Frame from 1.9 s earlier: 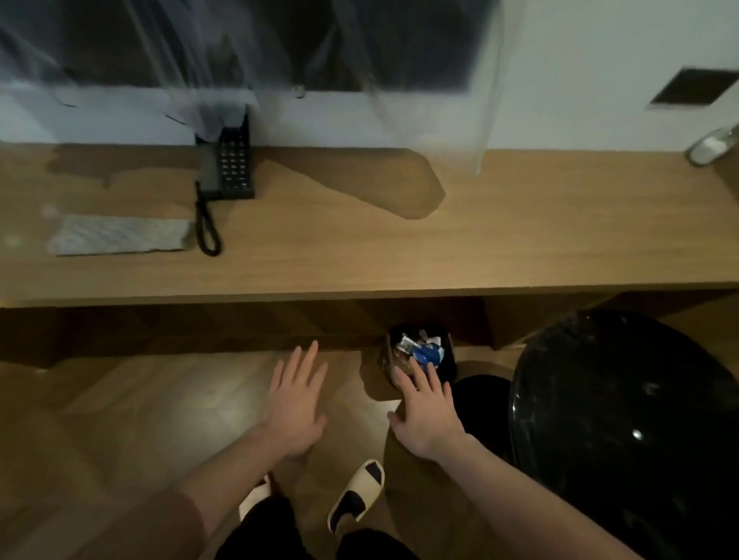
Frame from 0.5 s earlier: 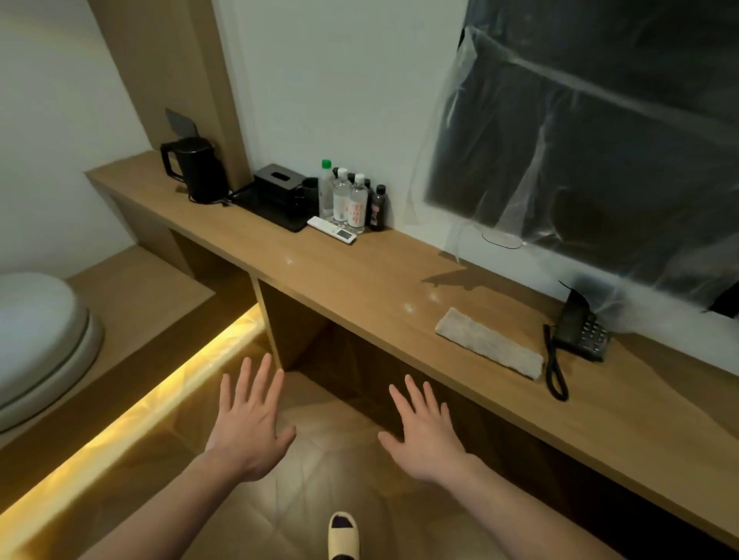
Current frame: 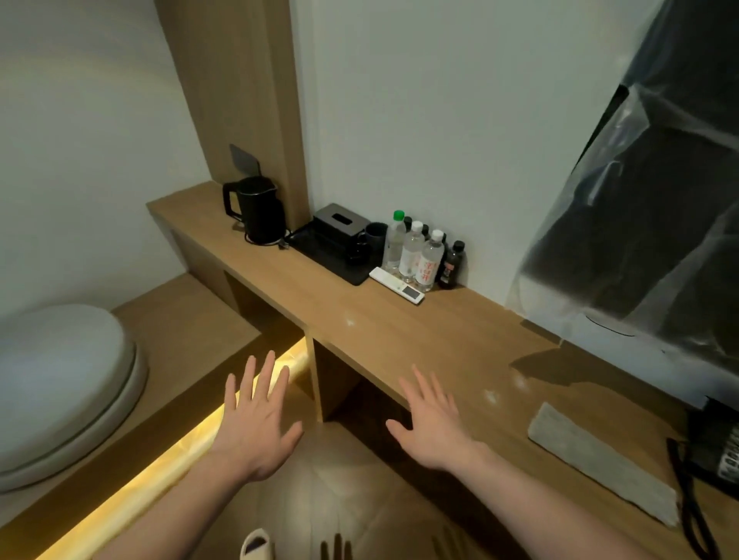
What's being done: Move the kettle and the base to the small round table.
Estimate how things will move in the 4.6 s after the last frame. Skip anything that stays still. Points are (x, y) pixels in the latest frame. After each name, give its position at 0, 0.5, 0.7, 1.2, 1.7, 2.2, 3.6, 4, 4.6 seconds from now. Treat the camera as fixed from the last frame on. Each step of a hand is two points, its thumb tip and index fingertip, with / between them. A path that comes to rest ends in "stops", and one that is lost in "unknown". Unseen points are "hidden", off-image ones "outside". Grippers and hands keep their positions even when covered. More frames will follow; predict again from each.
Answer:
black electric kettle: (260, 209) (260, 209) (260, 209) (260, 209) (260, 209) (263, 202) (206, 185) stops
round black kettle base with cord: (266, 239) (266, 239) (266, 239) (266, 239) (266, 239) (266, 239) (262, 231) (262, 232) (246, 226)
left hand: (308, 413)/(287, 359) (272, 311)/(270, 273) (270, 286)/(268, 254) (227, 237)/(220, 215) (228, 173)/(230, 180) (236, 182)/(239, 191) (179, 163)/(171, 176) (181, 166)/(173, 181) (176, 162)/(164, 180)
right hand: (388, 415)/(400, 370) (337, 335)/(361, 306) (323, 310)/(346, 282) (283, 267)/(302, 247) (263, 239)/(285, 229) (254, 235)/(276, 232) (257, 233)/(281, 232) (249, 230)/(287, 227) (242, 227)/(257, 223)

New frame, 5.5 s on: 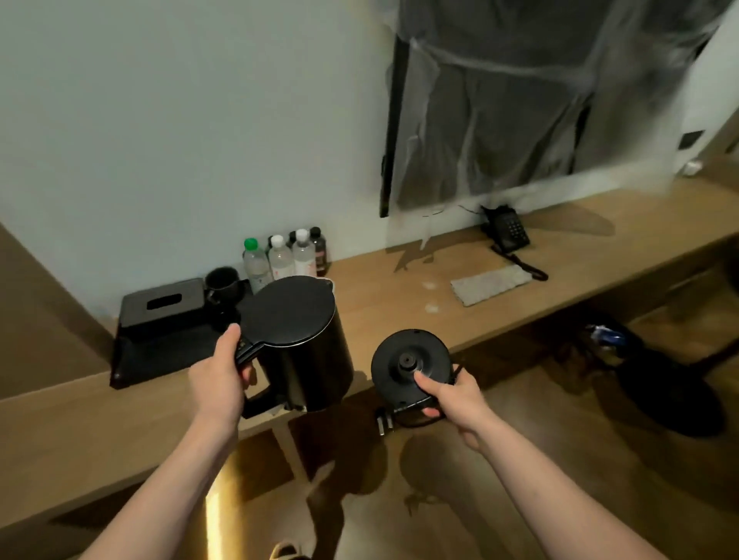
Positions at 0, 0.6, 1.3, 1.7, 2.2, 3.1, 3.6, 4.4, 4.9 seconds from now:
black electric kettle: (297, 343) (587, 297) outside outside outside outside outside outside outside
round black kettle base with cord: (410, 366) (648, 367) outside outside outside outside outside outside outside
left hand: (234, 323)/(254, 362) (541, 259)/(538, 299) outside outside outside outside outside outside outside
right hand: (414, 374)/(427, 369) (660, 374)/(667, 372) outside outside outside outside outside outside outside

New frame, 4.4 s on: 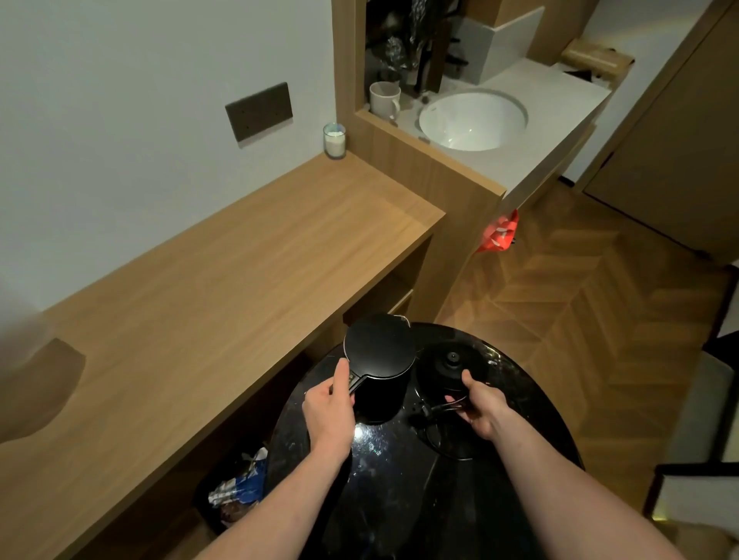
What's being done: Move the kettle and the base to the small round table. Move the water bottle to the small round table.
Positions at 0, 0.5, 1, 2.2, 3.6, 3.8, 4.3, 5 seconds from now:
left hand: (343, 359)/(348, 400) (345, 358)/(355, 392) (337, 550)/(304, 488) unknown
right hand: (459, 373)/(463, 382) (456, 397)/(471, 422) (444, 504)/(457, 443) unknown

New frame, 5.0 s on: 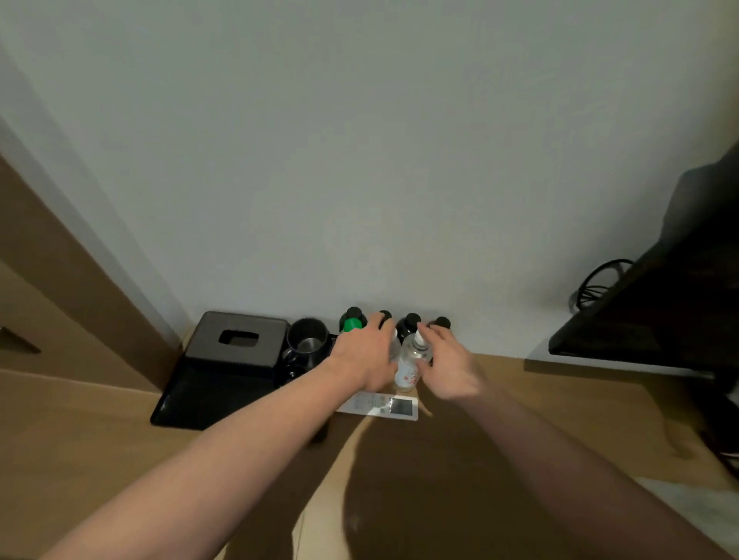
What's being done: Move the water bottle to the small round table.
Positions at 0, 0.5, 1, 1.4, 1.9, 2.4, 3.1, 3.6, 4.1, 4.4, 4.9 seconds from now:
clear water bottle with white cap: (389, 344) (392, 359) (457, 408) outside outside outside hidden hidden outside outside outside
clear water bottle with white cap: (411, 359) (418, 366) (522, 452) outside outside outside hidden hidden hidden hidden outside
left hand: (394, 360)/(392, 316) (379, 345)/(394, 331) (471, 403)/(484, 378) outside outside outside unknown
right hand: (418, 357)/(422, 319) (427, 353)/(436, 341) (565, 458)/(570, 434) outside unknown

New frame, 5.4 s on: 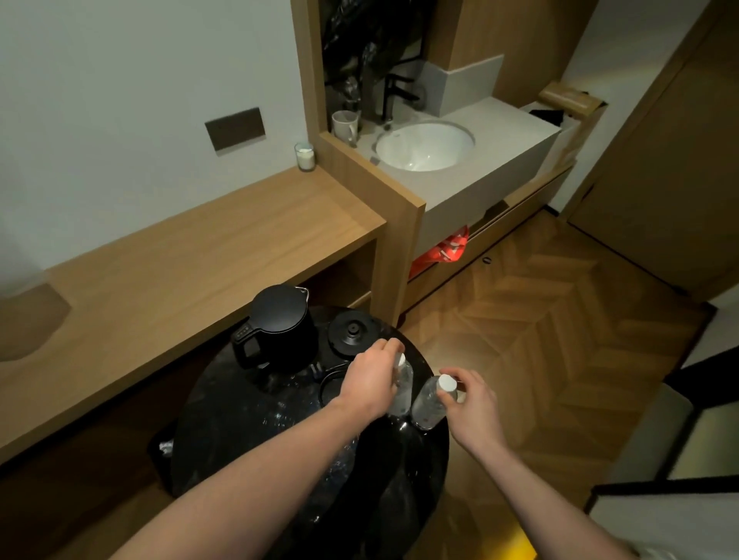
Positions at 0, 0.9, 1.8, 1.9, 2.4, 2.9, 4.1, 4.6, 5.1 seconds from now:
clear water bottle with white cap: (401, 384) (416, 387) (403, 403) (401, 404) (391, 407) stops
clear water bottle with white cap: (432, 402) (433, 402) (425, 417) stops
left hand: (390, 378)/(403, 348) (407, 389)/(419, 357) (394, 409)/(404, 378) (392, 414)/(402, 376) (147, 532)/(143, 468) outside unknown
right hand: (439, 391)/(439, 374) (440, 391)/(440, 377) (432, 407)/(430, 386) (429, 407)/(430, 382) (198, 489)/(185, 439) outside unknown

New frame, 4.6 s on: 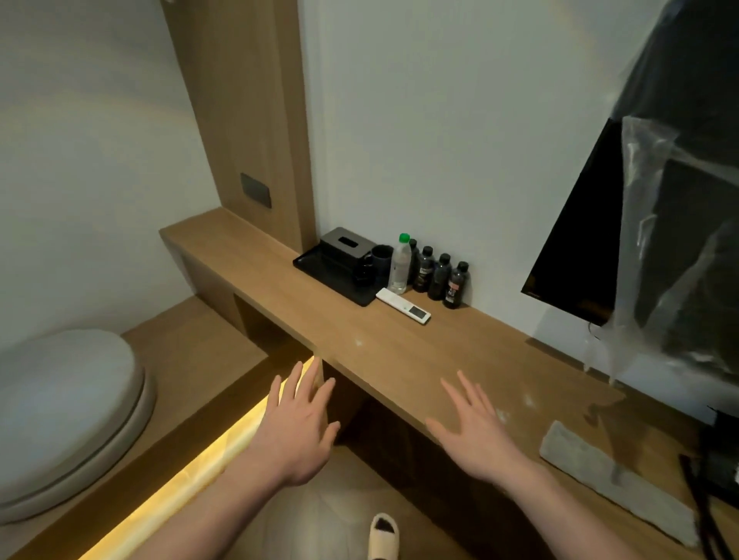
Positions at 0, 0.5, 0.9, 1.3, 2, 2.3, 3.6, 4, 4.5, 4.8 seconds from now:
clear bottle with green cap: (401, 263) (401, 263) (401, 263) (401, 263) (404, 265) (421, 269) outside hidden hidden hidden
dark bottle with black cap: (456, 285) (456, 285) (456, 285) (456, 285) (460, 285) (465, 285) outside hidden hidden hidden
left hand: (343, 413)/(336, 369) (384, 305)/(382, 279) (417, 273)/(418, 254) (429, 248)/(433, 235) (405, 242)/(411, 236) (423, 244)/(431, 235) outside unknown
right hand: (425, 416)/(440, 373) (428, 315)/(445, 294) (447, 283)/(466, 268) (454, 270)/(472, 256) (461, 269)/(464, 262) (468, 268)/(475, 260) unknown

